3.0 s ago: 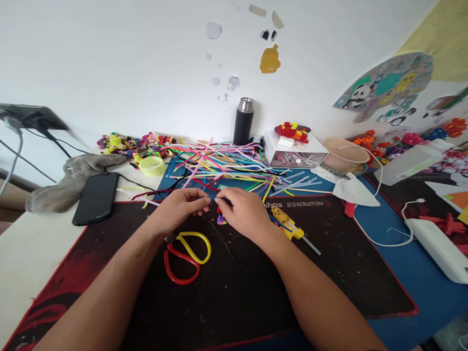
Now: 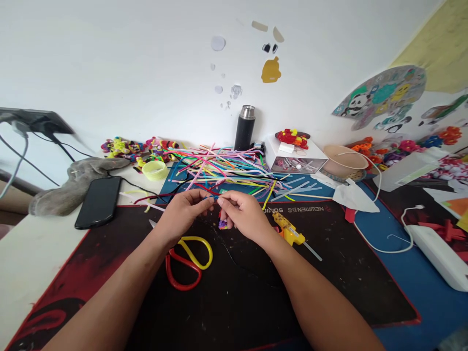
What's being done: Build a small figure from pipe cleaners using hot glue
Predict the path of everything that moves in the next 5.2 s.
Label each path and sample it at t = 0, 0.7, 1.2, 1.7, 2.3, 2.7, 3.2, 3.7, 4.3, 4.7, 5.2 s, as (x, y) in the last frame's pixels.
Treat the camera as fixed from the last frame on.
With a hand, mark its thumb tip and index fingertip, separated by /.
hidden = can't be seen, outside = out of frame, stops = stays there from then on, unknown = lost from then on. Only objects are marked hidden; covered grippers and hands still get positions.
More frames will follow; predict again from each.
left hand: (220, 199)/(213, 206) (218, 198)/(213, 203) (219, 199)/(213, 206) (221, 201)/(213, 208) (221, 203)/(215, 210) (221, 200)/(215, 209) (222, 201)/(215, 209) (220, 199)/(213, 207) (221, 199)/(215, 207) (216, 193)/(216, 192) (220, 200)/(215, 194)

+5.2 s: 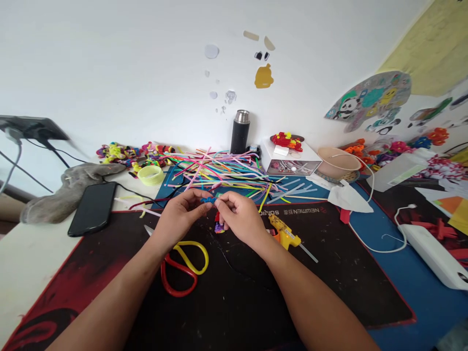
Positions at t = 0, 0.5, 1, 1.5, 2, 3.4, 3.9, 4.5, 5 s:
left hand: (215, 204)/(211, 198) (215, 203)/(211, 198) (215, 204)/(212, 197) (215, 202)/(213, 199) (216, 203)/(213, 202) (213, 198)/(210, 202) (198, 186)/(205, 189) (207, 192)/(207, 201) (217, 205)/(211, 208)

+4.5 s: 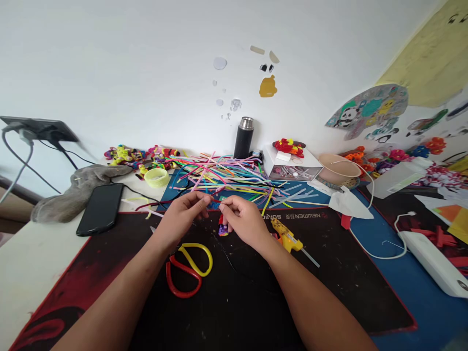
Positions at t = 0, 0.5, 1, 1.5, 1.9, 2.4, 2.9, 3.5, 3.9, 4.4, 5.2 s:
left hand: (213, 195)/(212, 204) (223, 208)/(216, 210) (221, 206)/(213, 214) (220, 204)/(214, 210) (221, 203)/(214, 211) (219, 205)/(216, 209) (216, 201)/(215, 205) (212, 196)/(212, 209) (214, 199)/(212, 209) (218, 203)/(212, 212) (219, 202)/(210, 212)

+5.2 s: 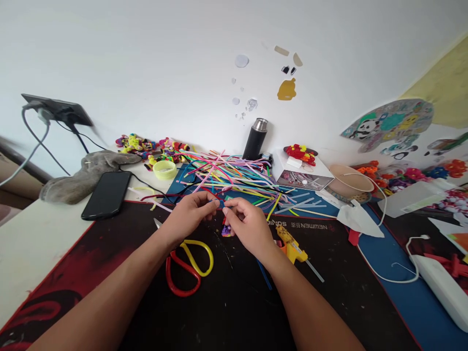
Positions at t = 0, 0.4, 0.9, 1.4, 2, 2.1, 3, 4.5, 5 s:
left hand: (227, 201)/(217, 210) (228, 203)/(218, 211) (226, 203)/(218, 212) (218, 190)/(218, 204) (223, 195)/(218, 206) (227, 202)/(219, 209) (225, 202)/(217, 213) (218, 189)/(218, 202) (218, 188)/(218, 202)

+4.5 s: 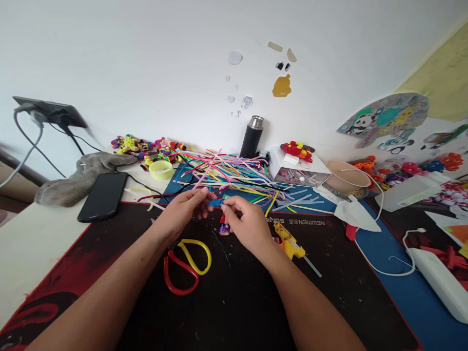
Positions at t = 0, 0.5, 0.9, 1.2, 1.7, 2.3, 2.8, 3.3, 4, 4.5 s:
left hand: (214, 188)/(214, 201) (213, 187)/(214, 201) (215, 190)/(215, 203) (222, 203)/(215, 209) (222, 204)/(214, 210) (222, 204)/(215, 209) (222, 205)/(217, 207) (223, 204)/(214, 209) stops

